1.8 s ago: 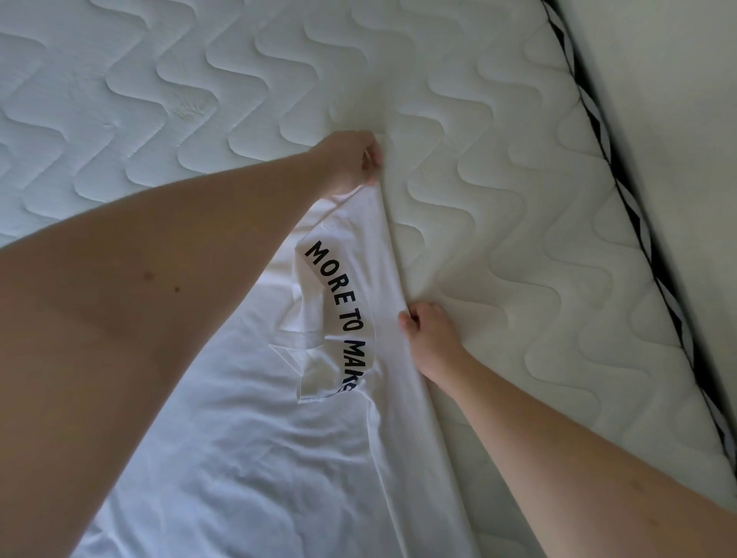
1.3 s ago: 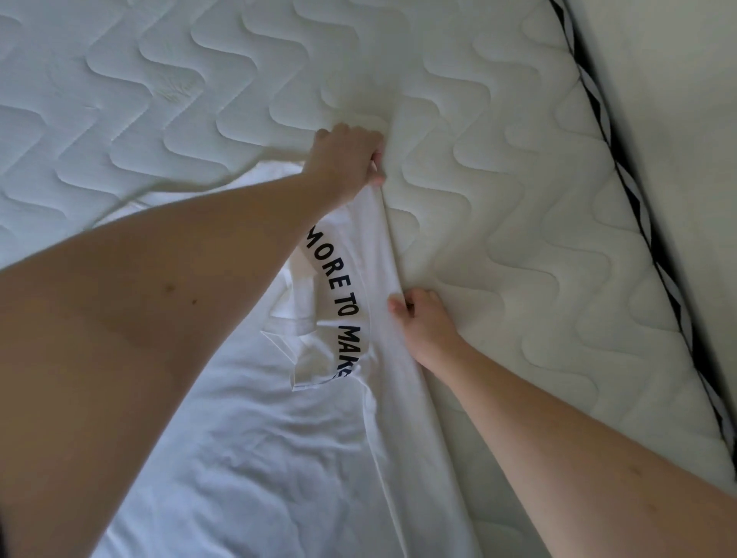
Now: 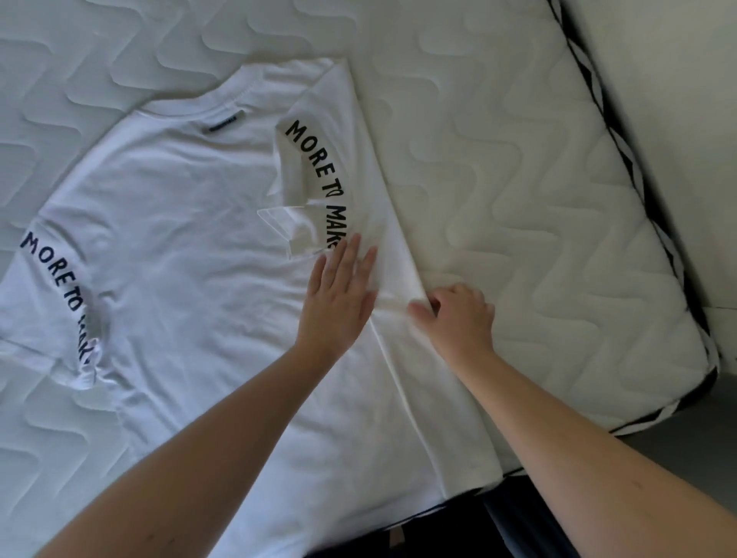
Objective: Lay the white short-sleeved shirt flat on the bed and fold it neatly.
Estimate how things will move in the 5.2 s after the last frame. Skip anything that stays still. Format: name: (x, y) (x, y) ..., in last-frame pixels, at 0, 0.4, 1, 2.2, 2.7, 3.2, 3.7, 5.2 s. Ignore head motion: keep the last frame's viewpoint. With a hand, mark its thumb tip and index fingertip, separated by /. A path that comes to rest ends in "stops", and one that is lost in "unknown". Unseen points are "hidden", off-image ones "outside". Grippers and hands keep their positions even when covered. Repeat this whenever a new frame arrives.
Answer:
white short-sleeved T-shirt: (236, 299) (241, 308) (242, 312) (268, 294) (269, 277) (267, 278) (261, 275) (243, 292)
left hand: (370, 288)/(366, 249) (368, 253)/(355, 256) (352, 260)/(350, 261) (350, 77)/(320, 60) (346, 67)/(327, 65) (351, 75)/(340, 52) (312, 107)/(292, 90) (368, 317)/(356, 305)
right hand: (417, 301)/(428, 308) (423, 330)/(441, 336) (424, 331)/(440, 339) (382, 229)/(398, 232) (396, 218)/(404, 233) (370, 241)/(405, 234) (339, 157)/(343, 117) (391, 362)/(387, 330)

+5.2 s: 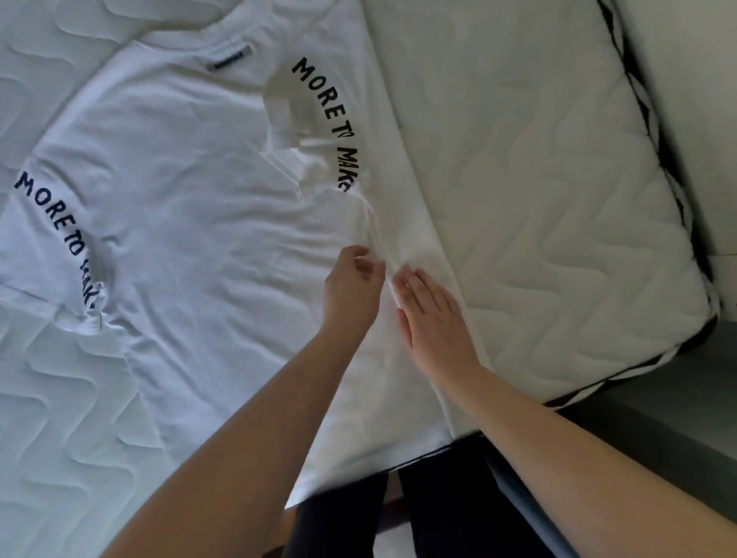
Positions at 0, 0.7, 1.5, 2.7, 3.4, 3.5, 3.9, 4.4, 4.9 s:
white short-sleeved T-shirt: (253, 236) (263, 264) (258, 275) (233, 257) (216, 254) (210, 258) (201, 232) (249, 224) (253, 225)
left hand: (380, 264)/(368, 253) (425, 371)/(429, 377) (410, 413)/(409, 429) (12, 300)/outside outside (4, 233)/outside (61, 155)/(68, 145) (82, 148)/(85, 119) (74, 138)/(68, 127)
right hand: (403, 309)/(398, 279) (469, 397)/(483, 385) (468, 371)/(472, 373) (149, 264)/(150, 237) (70, 148)/(57, 142) (67, 128)/(58, 123) (65, 77)/(60, 109) (144, 149)/(188, 152) (189, 141)/(186, 135)

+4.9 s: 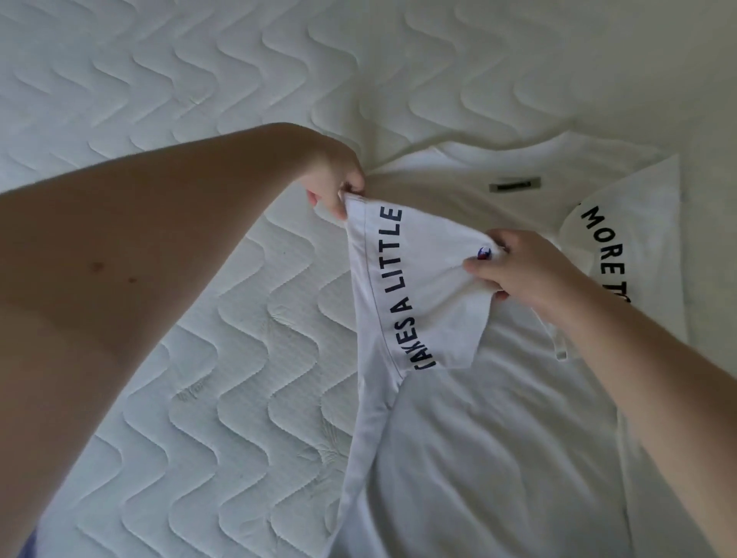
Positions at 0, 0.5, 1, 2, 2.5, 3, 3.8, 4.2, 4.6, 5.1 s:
white short-sleeved T-shirt: (507, 368) (496, 385) (499, 389) (537, 390) (530, 400) (530, 417) (536, 408) (541, 421) (546, 440) (544, 438)
left hand: (346, 218)/(343, 206) (377, 201)/(367, 199) (360, 212)/(352, 205) (370, 221)/(351, 210) (378, 358)/(378, 386) outside outside/(393, 552) outside outside outside
right hand: (465, 260)/(463, 253) (480, 288)/(484, 300) (486, 297)/(494, 314) (436, 364)/(445, 375) (425, 387)/(437, 401) (393, 457)/(392, 453) outside outside outside outside

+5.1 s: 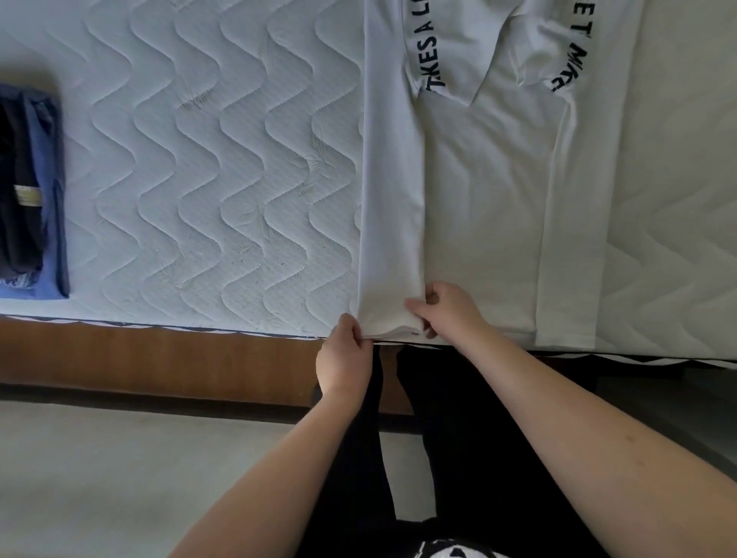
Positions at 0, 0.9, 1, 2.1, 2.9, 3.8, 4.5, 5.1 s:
white short-sleeved T-shirt: (493, 121) (491, 121) (489, 124) (495, 115) (500, 101) (485, 112) (496, 110) (498, 105)
left hand: (358, 340)/(355, 339) (375, 307)/(368, 311) (366, 308)/(360, 317) (368, 214)/(366, 200) (405, 143)/(391, 69) (383, 31)/(398, 16) outside outside
right hand: (406, 301)/(415, 305) (407, 317)/(404, 314) (410, 318)/(404, 322) (409, 170)/(417, 176) (440, 78)/(440, 84) (434, 33)/(430, 16) outside outside

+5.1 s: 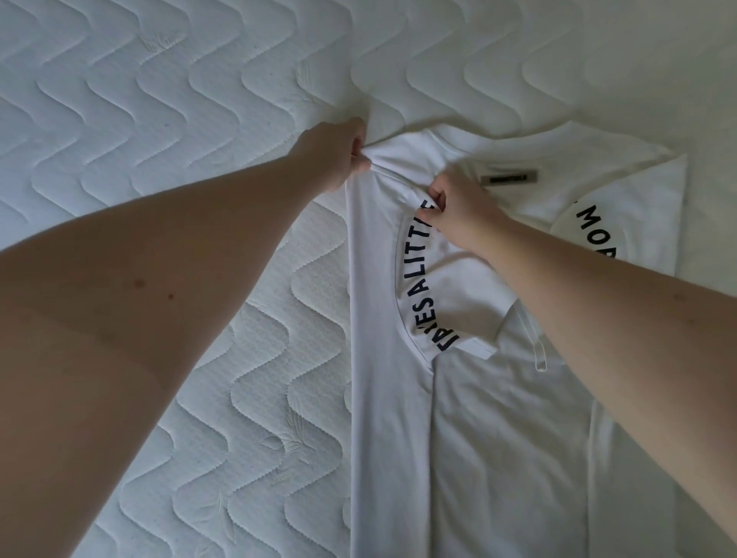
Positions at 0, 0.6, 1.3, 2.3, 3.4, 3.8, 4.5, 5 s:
white short-sleeved T-shirt: (512, 374) (515, 399) (515, 420) (519, 414) (564, 519) outside outside outside
left hand: (365, 159)/(352, 151) (450, 337)/(456, 289) (578, 336)/(577, 270) (486, 356)/(492, 320) outside outside outside outside
right hand: (416, 214)/(432, 211) (539, 311)/(552, 266) (550, 427)/(575, 376) (639, 461)/(672, 442) outside outside outside outside

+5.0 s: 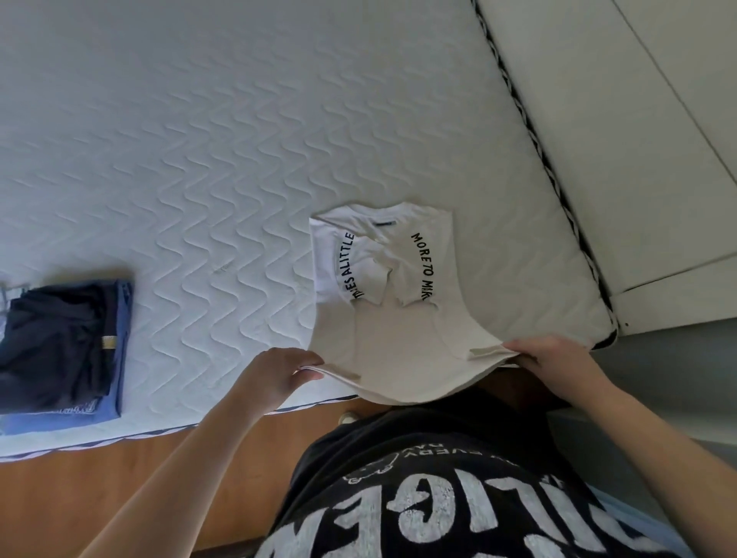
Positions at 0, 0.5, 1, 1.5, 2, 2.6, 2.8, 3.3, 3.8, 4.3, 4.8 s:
white short-sleeved T-shirt: (391, 316) (398, 269) (388, 254) (386, 259) (386, 265) (385, 265) (385, 259) (376, 214) (364, 147) (369, 216) (369, 216)
left hand: (320, 367)/(322, 360) (320, 279)/(330, 279) (322, 221)/(335, 223) (325, 209)/(334, 211) (323, 215)/(325, 214) (342, 222)/(335, 214) (350, 214)/(339, 217) (327, 183)/(321, 180) (303, 173)/(310, 173) (333, 305)/(334, 278) (360, 292)/(350, 272)
right hand: (513, 359)/(504, 344) (492, 276)/(475, 278) (455, 215)/(440, 218) (436, 207)/(427, 209) (432, 208)/(426, 208) (415, 219)/(425, 212) (417, 216)/(425, 206) (424, 175)/(429, 174) (435, 173)/(423, 168) (434, 287)/(427, 264) (404, 287)/(406, 267)

